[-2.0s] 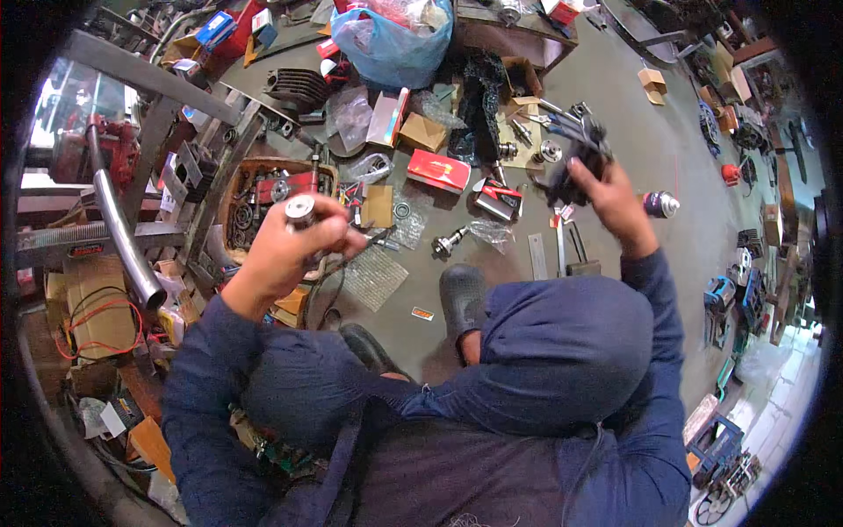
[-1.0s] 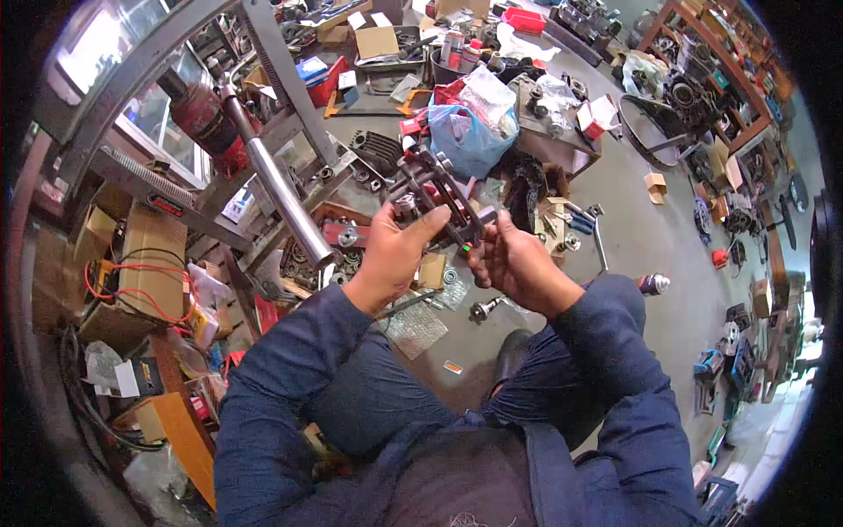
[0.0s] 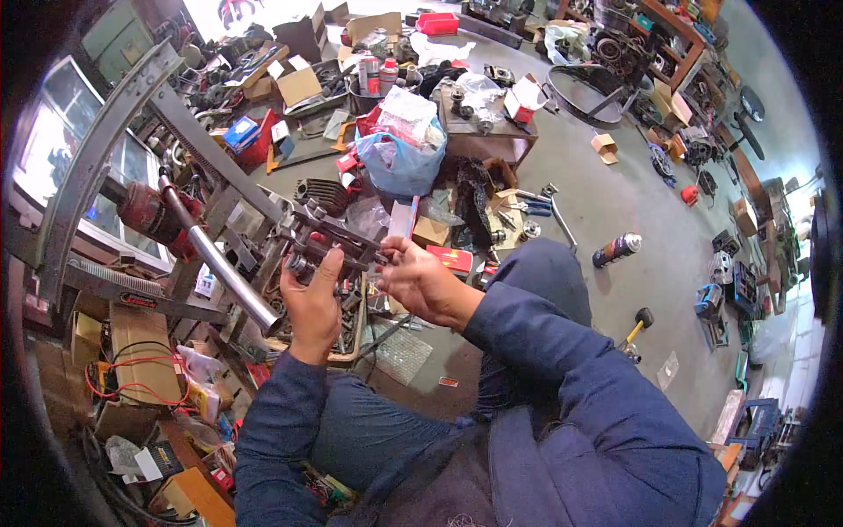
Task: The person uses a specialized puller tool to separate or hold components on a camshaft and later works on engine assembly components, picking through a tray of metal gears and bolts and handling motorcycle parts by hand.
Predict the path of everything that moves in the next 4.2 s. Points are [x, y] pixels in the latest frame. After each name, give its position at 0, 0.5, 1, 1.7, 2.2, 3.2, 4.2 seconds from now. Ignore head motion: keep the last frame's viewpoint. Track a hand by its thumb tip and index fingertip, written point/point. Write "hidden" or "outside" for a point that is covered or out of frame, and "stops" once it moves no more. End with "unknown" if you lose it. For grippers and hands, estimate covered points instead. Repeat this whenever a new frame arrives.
dark steel two-jaw puller tool: [336, 238] [331, 245] [341, 233] [335, 235] [346, 242] [381, 265] [412, 249]
steel camshaft with bearing: [302, 263] [295, 271] [307, 265] [301, 262] [310, 261] [342, 275] [349, 278]
left hand: [334, 253]/[320, 238] [330, 260]/[319, 245] [339, 251]/[330, 238] [334, 251]/[321, 235] [349, 259]/[332, 240] [379, 282]/[371, 256] [378, 292]/[354, 271]
right hand: [390, 243]/[379, 249] [384, 249]/[378, 249] [391, 256]/[382, 262] [387, 264]/[374, 268] [401, 207]/[393, 215] [387, 225]/[389, 223] [398, 239]/[403, 218]

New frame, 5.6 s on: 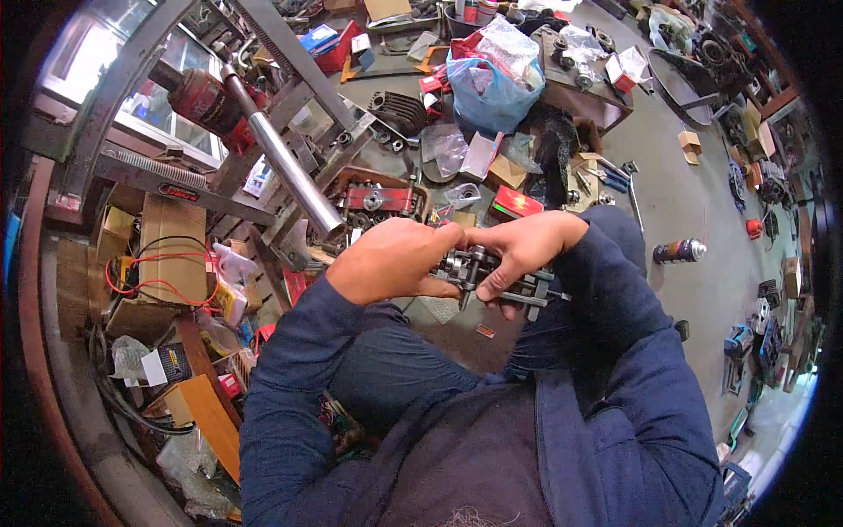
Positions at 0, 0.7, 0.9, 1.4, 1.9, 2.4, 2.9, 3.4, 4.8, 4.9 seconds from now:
dark steel two-jaw puller tool: [503, 279] [491, 137] [494, 141] [439, 109] [438, 112] [439, 112] [428, 117] [441, 149] [463, 163] [477, 161]
steel camshaft with bearing: [444, 266] [427, 199] [431, 201] [409, 209] [413, 213] [412, 219] [402, 228] [411, 256] [422, 215] [431, 216]
left hand: [453, 293]/[456, 239] [456, 199]/[456, 193] [456, 200]/[453, 208] [384, 163]/[444, 195] [381, 168]/[445, 197] [368, 179]/[444, 206] [351, 190]/[440, 215] [357, 205]/[447, 243] [433, 204]/[450, 208] [444, 207]/[453, 209]
right hand: [482, 298]/[457, 267] [534, 152]/[479, 129] [466, 133]/[448, 136] [482, 140]/[466, 170] [466, 154]/[458, 172] [466, 176]/[469, 176] [459, 191]/[468, 181] [453, 203]/[460, 199] [588, 89]/[564, 73] [578, 90]/[561, 78]

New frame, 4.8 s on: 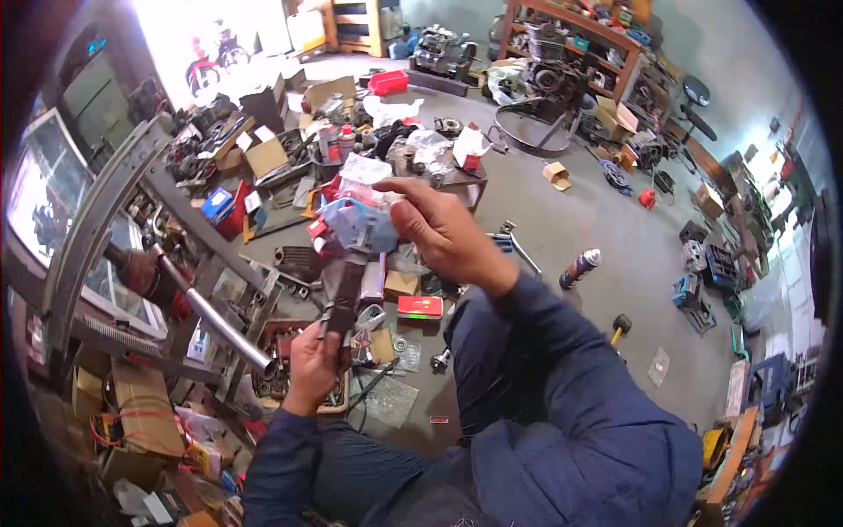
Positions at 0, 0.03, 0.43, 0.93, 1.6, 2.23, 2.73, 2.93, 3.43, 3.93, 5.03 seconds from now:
dark steel two-jaw puller tool: [346, 292] [357, 287] [401, 295] [408, 301] [418, 311] [414, 313] [424, 312] [418, 311] [415, 311] [412, 315] [468, 254]
steel camshaft with bearing: [331, 341] [338, 340] [363, 339] [362, 337] [373, 342] [370, 347] [375, 346] [371, 346] [368, 345] [364, 346] [411, 231]
left hand: [333, 331]/[351, 330] [343, 330]/[354, 329] [387, 347]/[370, 323] [381, 350]/[357, 317] [391, 357]/[369, 325] [393, 362]/[367, 326] [396, 364]/[369, 328] [393, 363]/[367, 327] [390, 360]/[363, 327] [384, 361]/[360, 326] [452, 245]/[457, 215]
right hand: [404, 207]/[389, 199] [397, 211]/[389, 204] [442, 247]/[436, 243] [458, 263]/[460, 268] [466, 255]/[497, 275] [467, 253]/[485, 276] [469, 264]/[491, 279] [465, 261]/[488, 277] [460, 269]/[466, 274] [461, 268]/[488, 285] [517, 260]/[505, 277]

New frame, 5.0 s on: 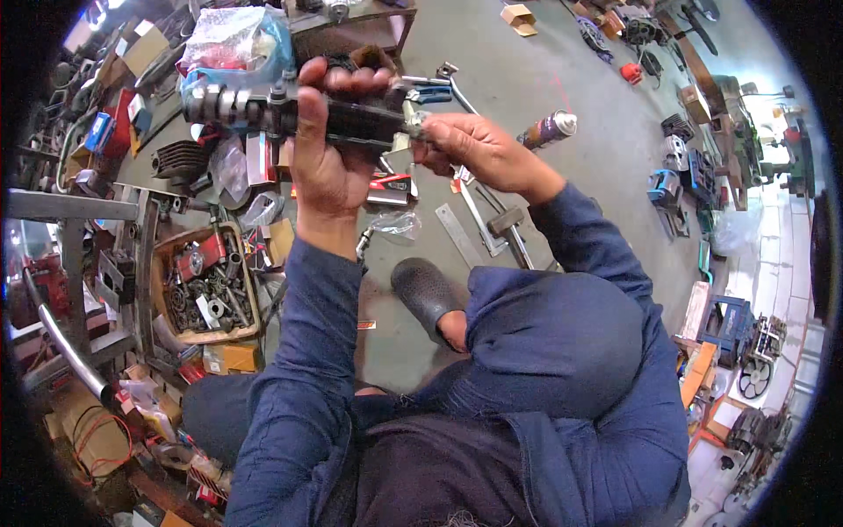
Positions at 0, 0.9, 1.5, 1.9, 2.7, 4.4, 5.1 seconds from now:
dark steel two-jaw puller tool: [353, 121] [240, 171] [262, 156] [309, 166] [322, 169] [339, 167] [353, 188]
steel camshaft with bearing: [227, 107] [166, 141] [181, 128] [219, 149] [221, 135] [238, 131] [285, 178]
thin steel rod: [487, 198] [494, 196] [512, 115] [465, 119] [446, 113] hidden [405, 229]
left hand: [304, 116]/[325, 56] [187, 146]/[217, 135] [247, 120]/[257, 140] [288, 139]/[288, 135] [307, 148]/[303, 136] [341, 146]/[332, 128] [356, 167]/[355, 159]
right hand: [448, 126]/[430, 152] [501, 206]/[507, 204] [543, 95]/[534, 91] [506, 88]/[495, 80] [455, 97]/[445, 92] [380, 202]/[382, 196] [405, 230]/[404, 240]

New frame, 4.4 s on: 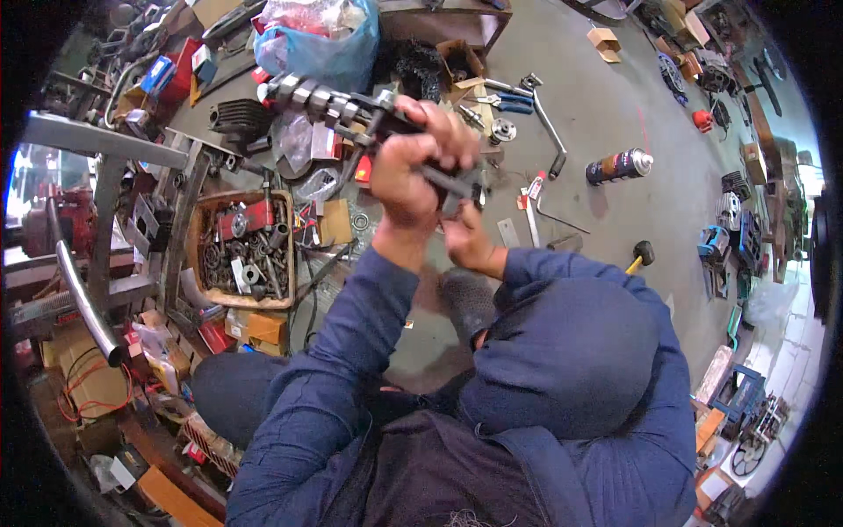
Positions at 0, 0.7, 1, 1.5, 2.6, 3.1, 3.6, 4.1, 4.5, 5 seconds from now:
dark steel two-jaw puller tool: [419, 161] [418, 183] [433, 201] [401, 210] [434, 215] [382, 206] [402, 211] [463, 209] [498, 223] [506, 248]
steel camshaft with bearing: [311, 100] [347, 159] [368, 179] [365, 196] [376, 218] [371, 200] [390, 205] [459, 202] [498, 211] [509, 242]
thin steel rod: hidden [459, 235] [495, 171] [457, 245] [481, 231] [432, 245] [474, 257] [497, 257] [522, 237] [544, 217]
left hand: [424, 138]/[417, 117] [425, 161]/[425, 153] [424, 182]/[423, 185] [415, 194]/[422, 204] [425, 206]/[425, 209] [402, 194]/[410, 203] [408, 202]/[408, 198] [478, 208]/[473, 202] [519, 245]/[521, 236] [511, 262]/[514, 230]
right hand: [447, 203]/[449, 197] [463, 235]/[459, 245] [496, 149]/[501, 149] [474, 252]/[489, 270] [483, 162]/[485, 188] [452, 237]/[470, 256] [487, 264]/[504, 282] [499, 255]/[502, 276] [525, 220]/[518, 212] [558, 207]/[554, 200]

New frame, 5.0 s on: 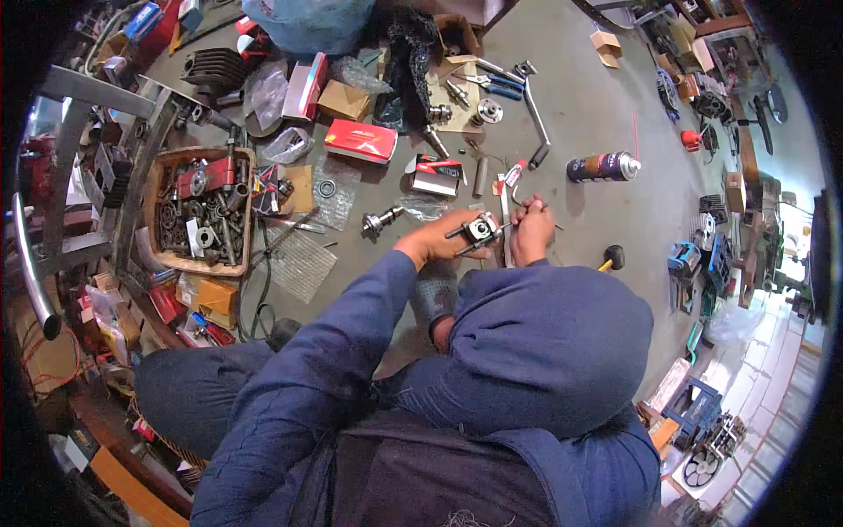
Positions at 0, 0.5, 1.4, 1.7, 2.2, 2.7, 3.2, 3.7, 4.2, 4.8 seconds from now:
dark steel two-jaw puller tool: [477, 235] [500, 237] [458, 189] [462, 193] [451, 192] [453, 186] [452, 173] [413, 170] [391, 187] [370, 203]
steel camshaft with bearing: [481, 228] [508, 232] [437, 143] [439, 140] [432, 157] [433, 150] [416, 147] [418, 160] [392, 180] [365, 196]
thin steel rod: [519, 208] [519, 205] [520, 199] [523, 202] [524, 201] [505, 204] [448, 250] [510, 210] hidden hidden
left hand: [480, 250]/[488, 217] [498, 263]/[509, 233] [468, 183]/[468, 164] [465, 179]/[466, 164] [457, 164]/[461, 168] [457, 160]/[457, 164] [455, 145]/[451, 145] [432, 191]/[424, 161] [408, 200]/[395, 162] [377, 202]/[364, 183]
right hand: [535, 200]/[531, 193] [521, 214]/[510, 209] [518, 199]/[511, 197] [518, 201]/[512, 196] [558, 182]/[546, 171] [539, 179]/[529, 177] [455, 242]/[446, 246] [501, 214]/[509, 209] [410, 182]/[409, 184] [389, 192]/[395, 199]

